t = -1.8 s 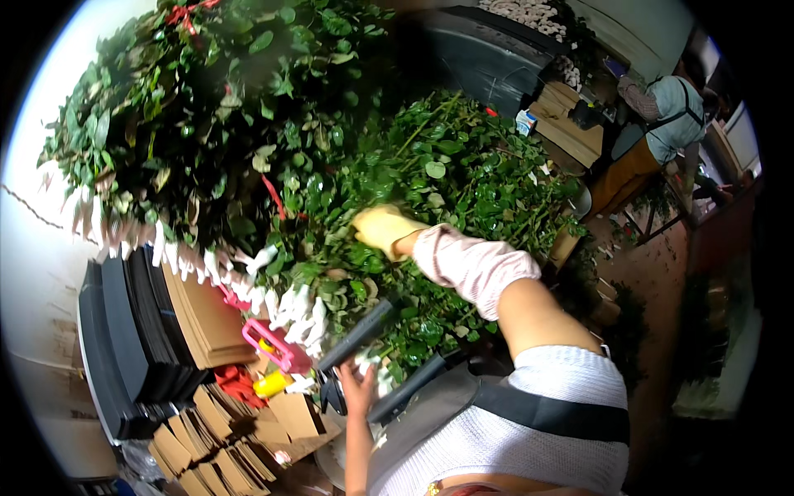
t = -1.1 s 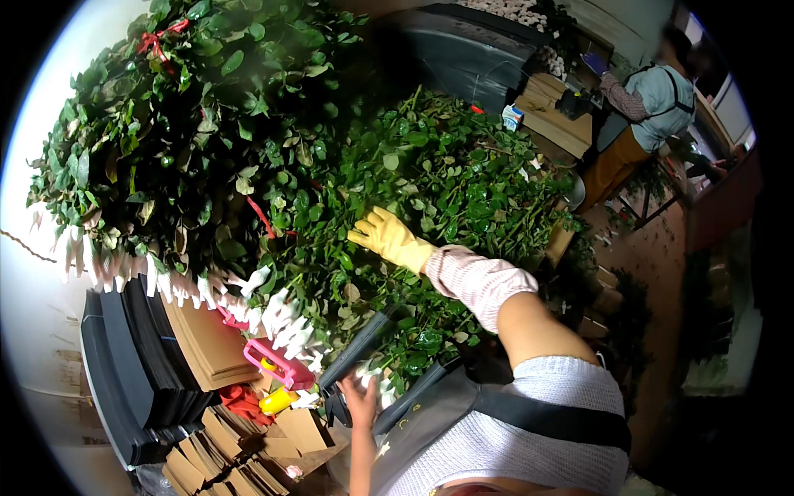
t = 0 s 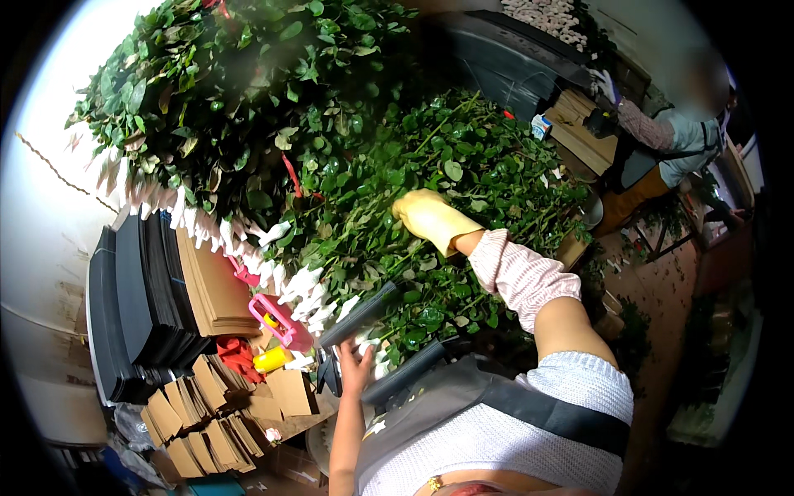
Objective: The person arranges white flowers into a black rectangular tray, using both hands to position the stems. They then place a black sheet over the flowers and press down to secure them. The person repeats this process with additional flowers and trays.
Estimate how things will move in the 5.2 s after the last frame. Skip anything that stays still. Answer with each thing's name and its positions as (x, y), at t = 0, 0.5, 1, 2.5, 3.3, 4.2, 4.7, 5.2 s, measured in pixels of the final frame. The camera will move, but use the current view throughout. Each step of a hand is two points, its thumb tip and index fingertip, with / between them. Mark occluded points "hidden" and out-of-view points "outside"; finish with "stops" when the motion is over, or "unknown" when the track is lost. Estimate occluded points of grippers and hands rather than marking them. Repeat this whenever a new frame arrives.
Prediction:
leafy long-stemmed rose: (378, 229) (351, 198) (344, 219) (446, 281) (395, 318) (385, 313) stops
bunch of white bud net sleeves: hidden hidden hidden hidden hidden (348, 360) (350, 350) (353, 342)
left hand: (373, 348)/(355, 335) (373, 350)/(354, 339) (372, 346)/(354, 334) (362, 347)/(348, 328) (380, 341)/(365, 338) (352, 355)/(346, 355) (355, 340)/(362, 344) (359, 332)/(361, 332)
right hand: (411, 221)/(405, 218) (387, 191)/(383, 178) (375, 208)/(365, 204) (453, 263)/(454, 251) (392, 333)/(397, 320) (388, 322)/(395, 313) stops

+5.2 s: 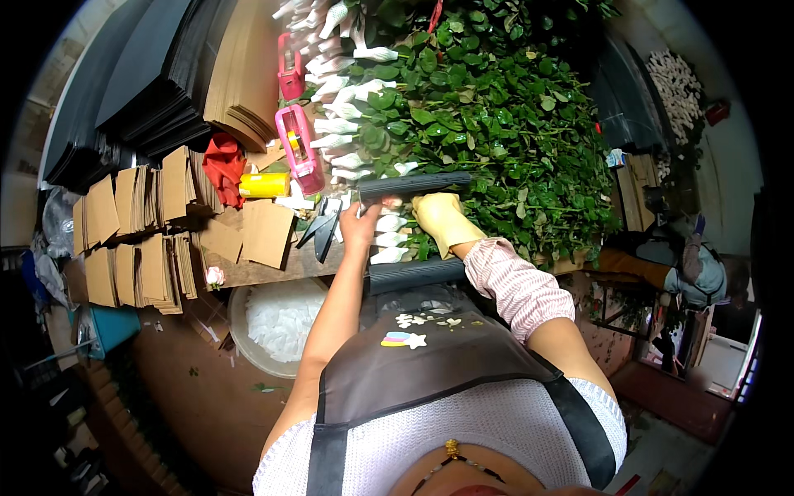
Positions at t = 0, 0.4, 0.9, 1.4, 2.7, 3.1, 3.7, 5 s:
bunch of white bud net sleeves: (362, 211) (321, 215) (365, 227) (335, 241) (322, 278) hidden hidden hidden
left hand: (376, 204)/(375, 205) (321, 206)/(320, 212) (380, 224)/(375, 230) (347, 240)/(341, 245) (307, 280)/(312, 287) (376, 256)/(347, 234) (394, 251)/(371, 214) (393, 233)/(369, 207)
right hand: (417, 212)/(423, 208) (414, 211)/(419, 207) (410, 219)/(416, 210) (408, 234)/(410, 222) (419, 247)/(412, 239) (422, 255)/(420, 252) (399, 242)/(403, 237) (400, 215)/(402, 210)

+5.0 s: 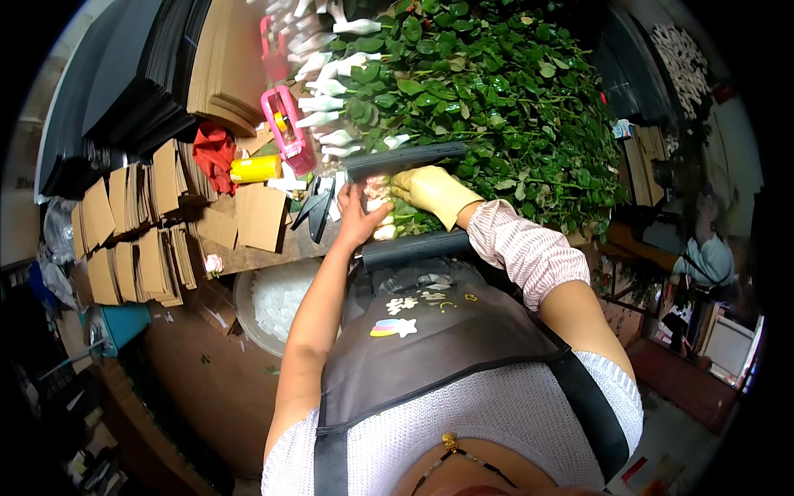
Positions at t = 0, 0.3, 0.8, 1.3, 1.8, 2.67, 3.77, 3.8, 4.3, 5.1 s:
black corrugated wrapping sheet: (412, 236) (412, 236) (412, 236) (412, 236) (412, 236) (418, 223) (414, 182) (419, 180) (415, 175) (412, 186)
small brown cardboard square: (259, 217) (259, 217) (259, 217) (259, 217) (259, 217) (259, 217) (259, 217) (259, 217) (261, 211) (386, 206)
left hand: (389, 209)/(364, 184) (387, 194)/(370, 182) (382, 200)/(369, 188) (383, 202)/(372, 189) (380, 200)/(368, 190) (369, 196)/(361, 181) (410, 216)/(420, 183) (410, 211)/(420, 182) (408, 225)/(414, 191) (381, 221)/(384, 210)
right hand: (394, 191)/(397, 186) (401, 195)/(401, 188) (394, 196)/(378, 180) (396, 198)/(387, 189) (461, 166)/(457, 165) (451, 177)/(440, 176) (351, 249)/(340, 233) (330, 246)/(316, 229) (296, 198)/(294, 194) (403, 205)/(411, 212)

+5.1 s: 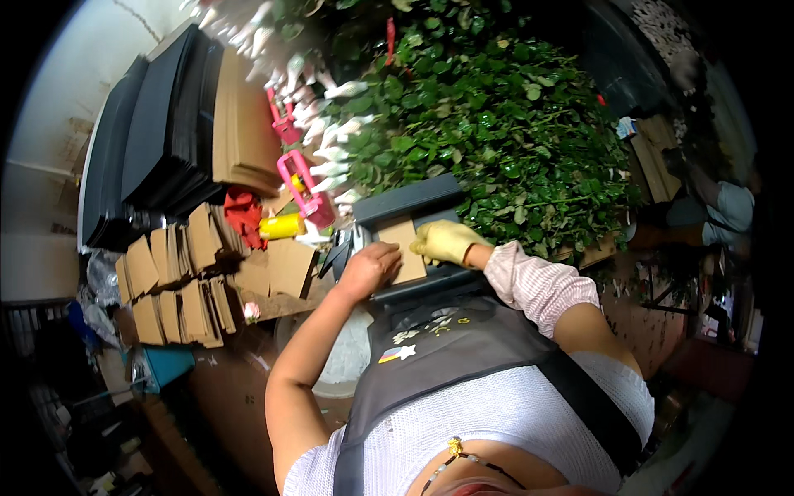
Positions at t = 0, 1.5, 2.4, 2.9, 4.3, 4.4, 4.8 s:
small brown cardboard square: (401, 249) (409, 231) (409, 231) (409, 231) (409, 231) (409, 231) hidden
leafy long-stemmed rose: hidden hidden (517, 224) (485, 238) (485, 238) (485, 238) hidden
leafy long-stemmed rose: hidden hidden hidden hidden (421, 110) (423, 82) hidden
left hand: (397, 264)/(399, 254) (394, 279)/(391, 266) (402, 284)/(397, 251) (396, 268)/(395, 254) (393, 251)/(391, 240) (398, 252)/(395, 241) (393, 256)/(381, 228)
right hand: (417, 247)/(426, 253) (463, 150)/(468, 150) (528, 237)/(518, 233) (443, 135)/(448, 138) (471, 102)/(458, 91) (485, 113)/(466, 94) (499, 219)/(501, 216)

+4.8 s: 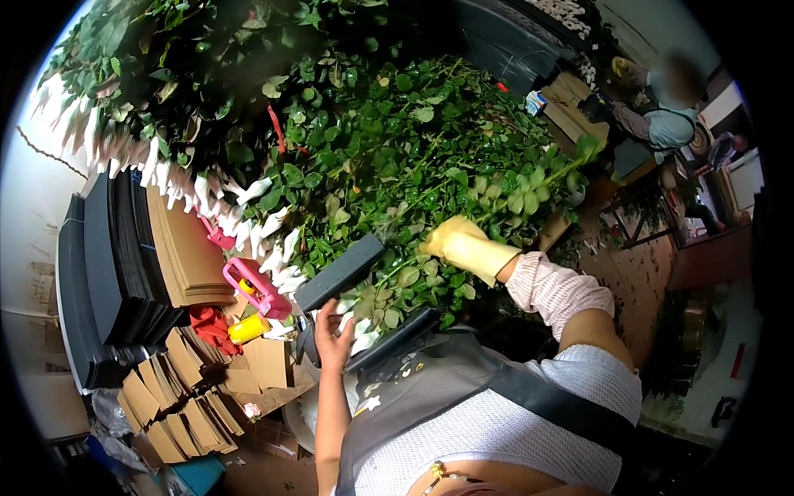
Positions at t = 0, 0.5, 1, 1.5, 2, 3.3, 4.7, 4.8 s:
leafy long-stemmed rose: (440, 242) (428, 256) (428, 256) hidden hidden hidden hidden hidden
leafy long-stemmed rose: hidden (390, 174) (399, 169) (413, 246) (410, 238) (407, 249) (394, 259) (394, 259)
bunch of white bud net sleeves: hidden hidden hidden hidden (344, 292) (322, 329) (346, 335) (341, 340)
left hand: (354, 323)/(334, 303) (350, 322)/(336, 301) (351, 322)/(338, 303) (358, 324)/(335, 297) (350, 302)/(338, 296) (332, 320)/(328, 327) (356, 327)/(360, 337) (338, 334)/(346, 338)
right hand: (437, 251)/(439, 246) (409, 182)/(402, 175) (472, 132)/(460, 130) (456, 204)/(446, 182) (364, 285)/(374, 272) (369, 304)/(370, 277) (384, 328)/(381, 317) (387, 325)/(383, 316)

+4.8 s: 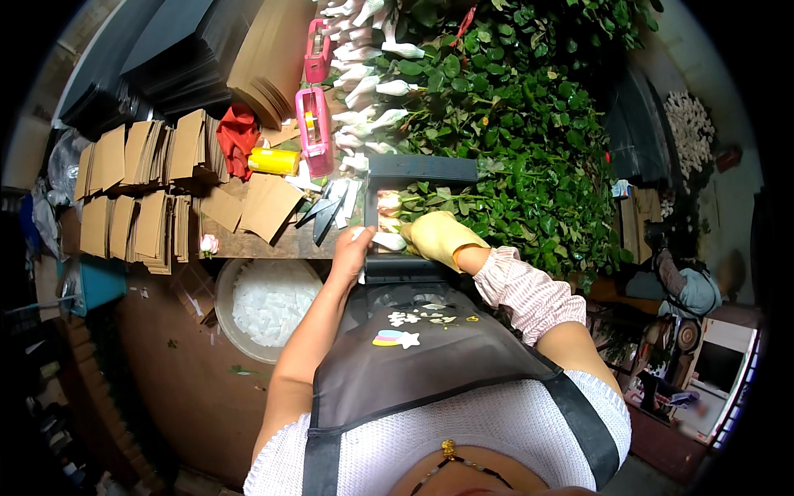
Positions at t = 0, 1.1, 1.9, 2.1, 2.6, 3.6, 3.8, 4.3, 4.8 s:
black corrugated wrapping sheet: (412, 250) (412, 250) (412, 250) (412, 250) (412, 250) (426, 274) (406, 274) (406, 224) (415, 221)
left hand: (362, 225)/(364, 234) (392, 255)/(371, 204) (394, 226)/(385, 216) (394, 226)/(384, 219) (392, 214)/(377, 203) (378, 213)/(373, 190) (381, 215)/(377, 192) (364, 211)/(367, 200) (408, 238)/(413, 198)
right hand: (418, 249)/(417, 239) (406, 236)/(406, 231) (409, 222)/(410, 211) (408, 211)/(412, 203) (411, 221)/(411, 213) (465, 269)/(471, 299) (450, 299)/(455, 309) (418, 231)/(426, 209) (418, 247)/(426, 233)

